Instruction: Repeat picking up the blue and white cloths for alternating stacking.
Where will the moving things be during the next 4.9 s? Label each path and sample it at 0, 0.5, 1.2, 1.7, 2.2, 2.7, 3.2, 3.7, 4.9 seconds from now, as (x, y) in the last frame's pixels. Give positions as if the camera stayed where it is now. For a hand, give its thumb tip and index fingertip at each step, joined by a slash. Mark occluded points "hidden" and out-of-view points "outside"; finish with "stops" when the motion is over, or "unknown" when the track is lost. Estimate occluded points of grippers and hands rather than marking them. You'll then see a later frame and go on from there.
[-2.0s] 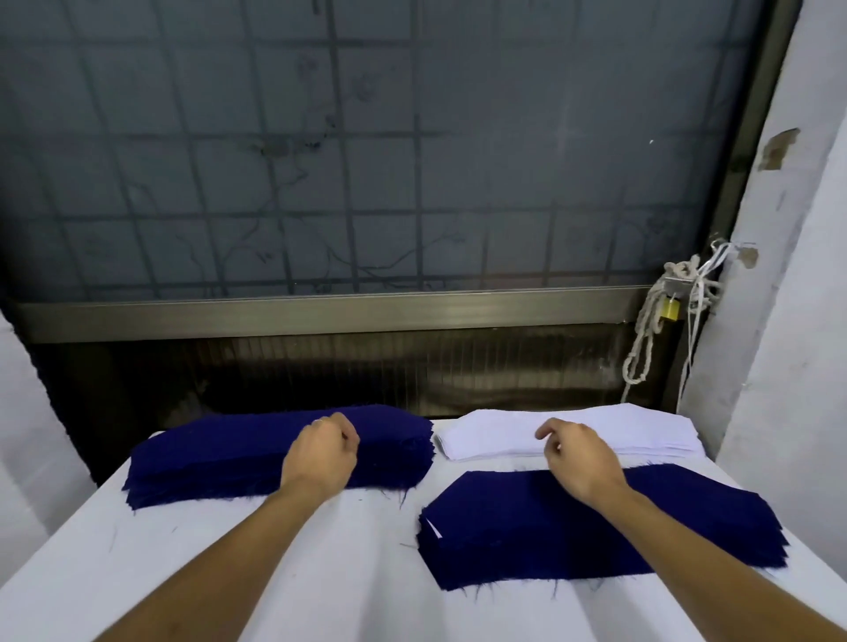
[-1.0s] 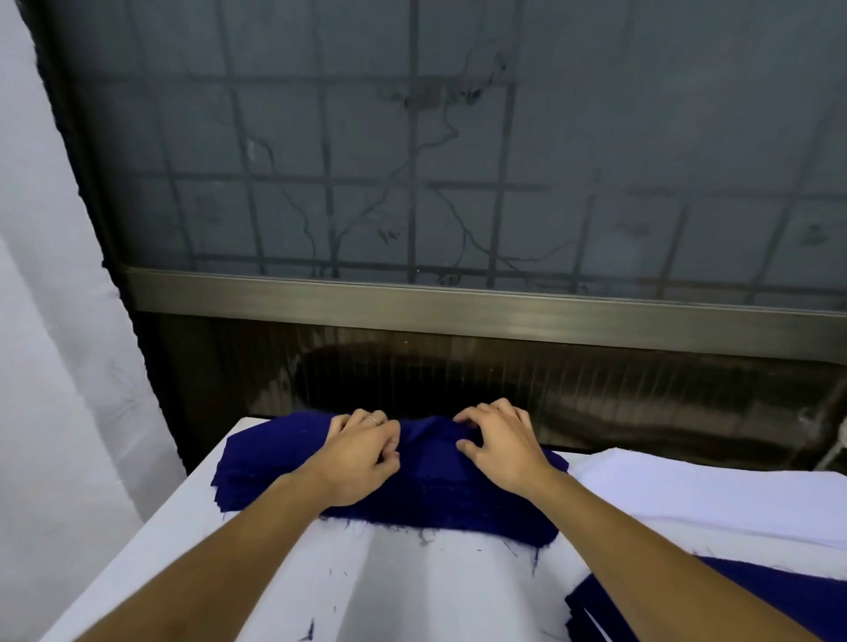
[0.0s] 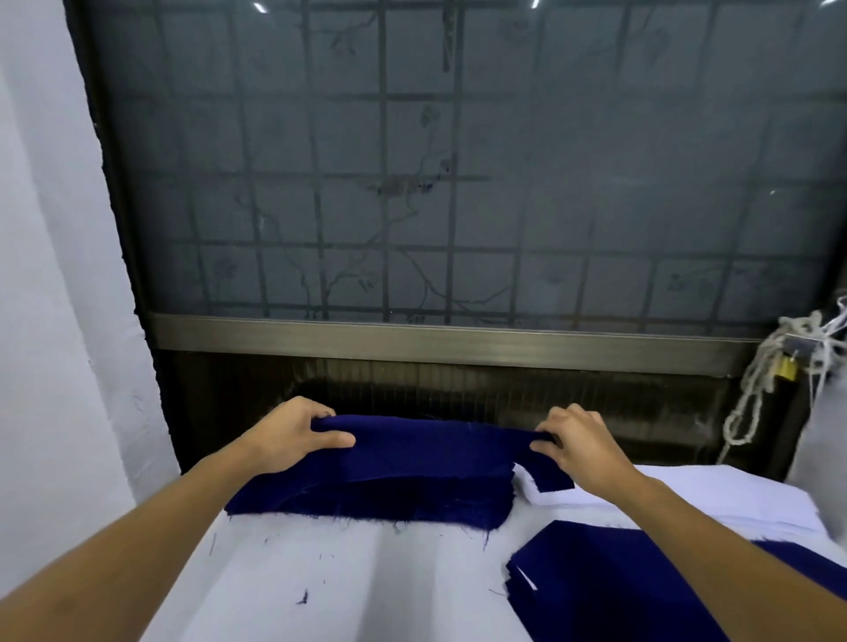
blue cloth piece: (417, 447) (483, 487) outside outside outside stops
left hand: (348, 433)/(353, 432) (357, 460)/(363, 463) (355, 637)/outside outside (379, 616)/(370, 595) (530, 469)/(527, 473) (563, 465)/(551, 456) (558, 449)/(551, 453) (566, 450)/(562, 452)
right hand: (535, 438)/(533, 433) (628, 475)/(612, 484) outside outside outside (642, 495)/(641, 499) (598, 476)/(606, 479) (597, 479)/(605, 476) (588, 458)/(587, 449)

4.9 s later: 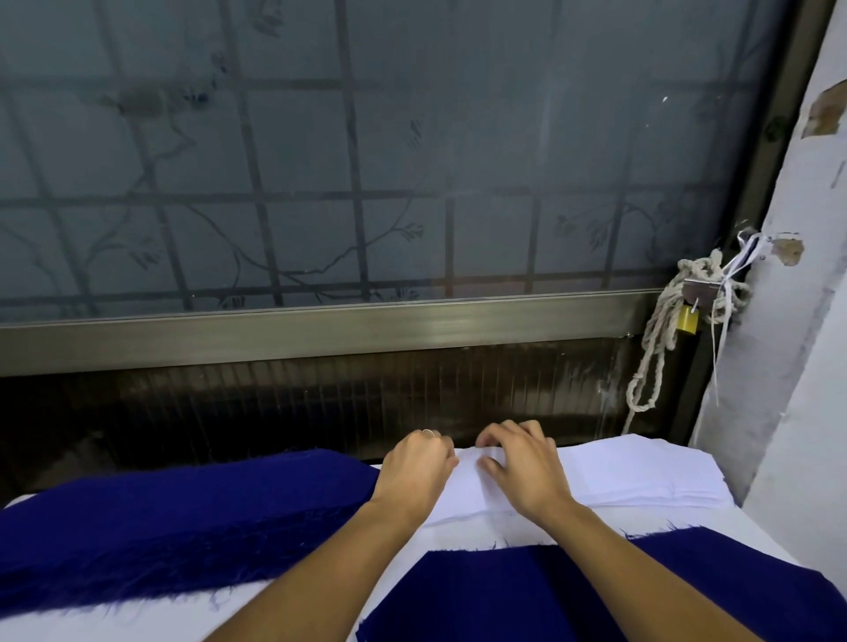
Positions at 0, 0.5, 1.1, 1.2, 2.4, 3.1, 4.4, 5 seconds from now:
white cloth piece: (580, 471) (581, 466) (463, 464) (438, 485) outside outside hidden hidden
white cloth piece: hidden hidden (572, 479) (572, 479) (572, 479) (572, 479) (572, 479) (591, 472)
left hand: (448, 448)/(447, 448) (473, 436)/(466, 438) (362, 420)/(345, 437) (325, 435)/(311, 451) outside outside (446, 462)/(435, 457) (453, 450)/(440, 456)
right hand: (476, 452)/(476, 441) (484, 447)/(483, 439) (554, 466)/(560, 475) (558, 478)/(562, 494) outside outside (506, 472)/(510, 476) (502, 472)/(508, 469)

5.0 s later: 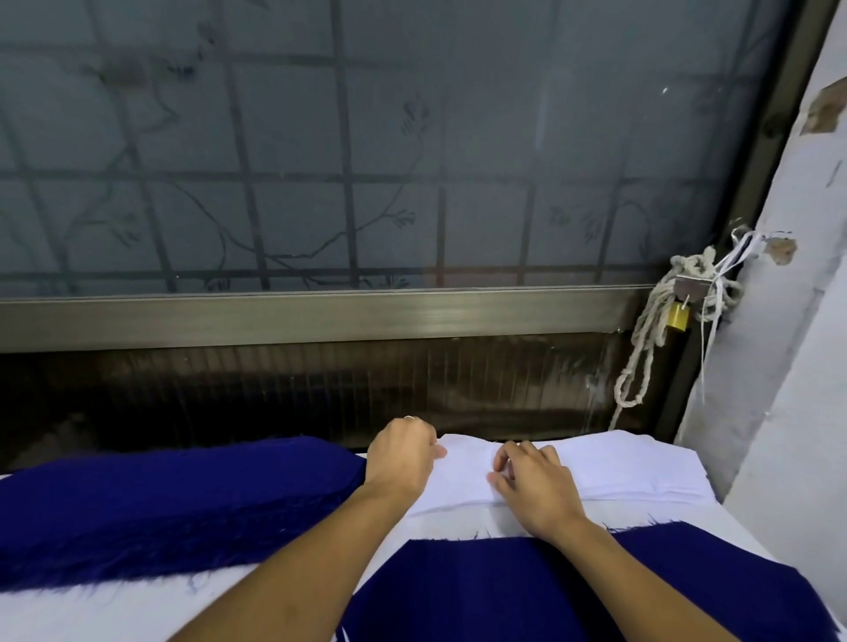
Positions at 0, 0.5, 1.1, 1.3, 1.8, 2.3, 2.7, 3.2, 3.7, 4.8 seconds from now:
white cloth piece: (576, 466) (575, 457) (432, 446) (406, 486) outside outside outside outside outside outside
left hand: (439, 440)/(426, 447) (452, 427)/(446, 435) (321, 410)/(315, 428) (264, 411)/(270, 426) (111, 520)/(135, 524) (90, 567)/(116, 583) (111, 580)/(125, 607) outside outside outside
right hand: (487, 464)/(494, 461) (471, 441)/(473, 439) (507, 452)/(509, 471) (492, 477)/(495, 490) outside outside outside outside outside outside

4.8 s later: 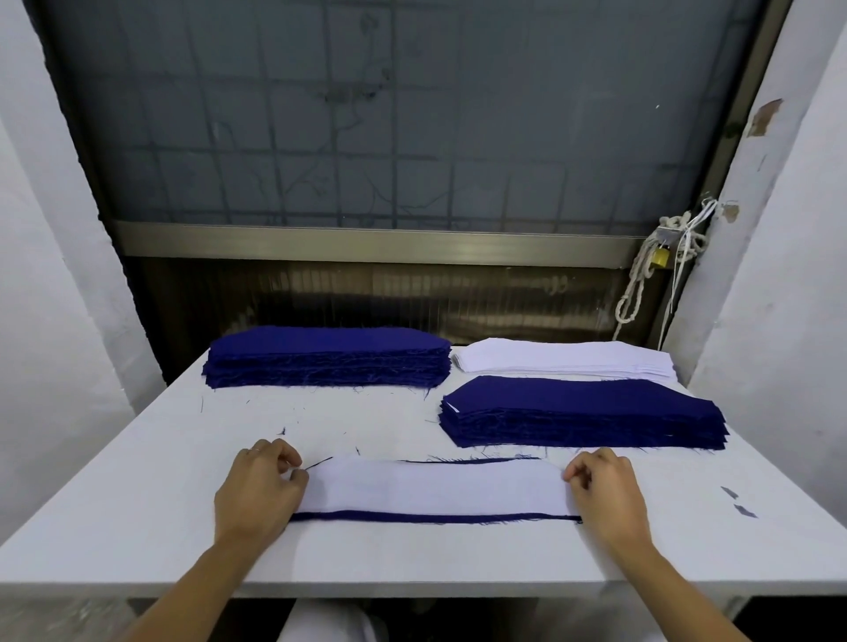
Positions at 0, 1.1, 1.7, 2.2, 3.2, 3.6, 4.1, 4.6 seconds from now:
blue cloth piece: (331, 343) (331, 343) (340, 331) (341, 311) (413, 351) (436, 434) (442, 490) (443, 487)
left hand: (295, 472)/(298, 467) (323, 342)/(318, 342) (327, 339)/(323, 342) (329, 325)/(322, 319) (296, 325)/(300, 336) (312, 401)/(302, 423) (314, 451)/(292, 479) (306, 445)/(285, 477)
right hand: (588, 482)/(568, 485) (428, 330)/(422, 332) (372, 334)/(369, 318) (365, 321)/(368, 318) (529, 341)/(514, 351) (558, 413)/(549, 417) (572, 467)/(567, 466) (575, 474)/(568, 474)

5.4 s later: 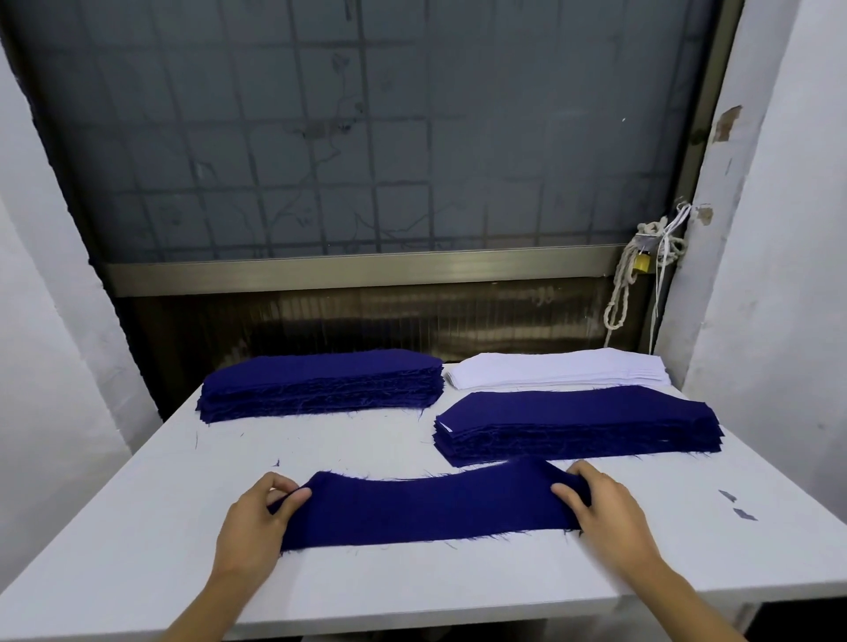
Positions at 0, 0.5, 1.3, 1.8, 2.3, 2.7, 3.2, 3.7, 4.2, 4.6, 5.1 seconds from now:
blue cloth piece: (434, 507) (476, 442) (565, 410) (573, 407) stops
blue cloth piece: (323, 368) (323, 368) (323, 368) (323, 368) (323, 368) (323, 368) (352, 351) (361, 335) (392, 386) (418, 486) (428, 508)
left hand: (301, 488)/(298, 495) (350, 434)/(347, 434) (462, 401)/(448, 413) (433, 383)/(420, 388) (348, 351)/(348, 353) (343, 362)/(339, 366) (350, 358)/(344, 349) (280, 342)/(283, 341) (276, 377)/(283, 395) (285, 457)/(280, 490) (294, 488)/(280, 507)
right hand: (558, 484)/(567, 491) (618, 415)/(613, 407) (697, 403)/(683, 392) (614, 375)/(602, 364) (461, 354)/(452, 355) (400, 347)/(399, 340) (381, 353)/(376, 345) (445, 326)/(438, 330) (506, 364)/(494, 374) (537, 453)/(529, 450) (569, 488)/(557, 476)

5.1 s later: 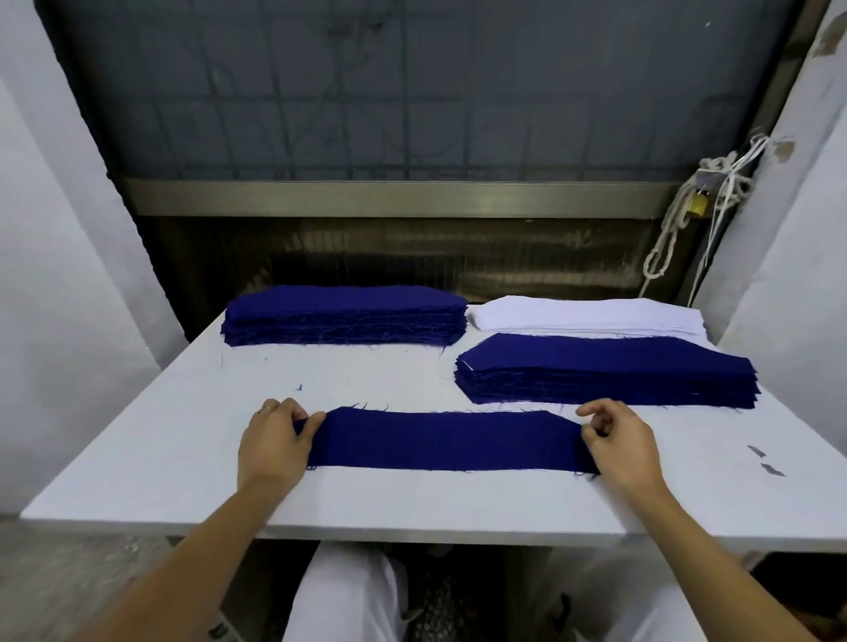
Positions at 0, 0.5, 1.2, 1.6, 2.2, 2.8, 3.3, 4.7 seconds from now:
blue cloth piece: (447, 439) (452, 441) (522, 409) stops
white cloth piece: (589, 315) (589, 315) (589, 315) (589, 315) (602, 312) (506, 285) (451, 290) (442, 432)
left hand: (316, 411)/(304, 427) (322, 406)/(308, 397) (489, 292)/(483, 298) (503, 303)/(495, 303) (520, 278)/(517, 284) (424, 242)/(426, 260) (327, 257)/(336, 268) (308, 396)/(297, 403)
right hand: (590, 432)/(579, 419) (599, 421)/(583, 417) (569, 305)/(567, 303) (545, 308)/(546, 309) (532, 285)/(534, 268) (554, 287)/(563, 283) (549, 284)/(549, 291) (559, 405)/(582, 418)

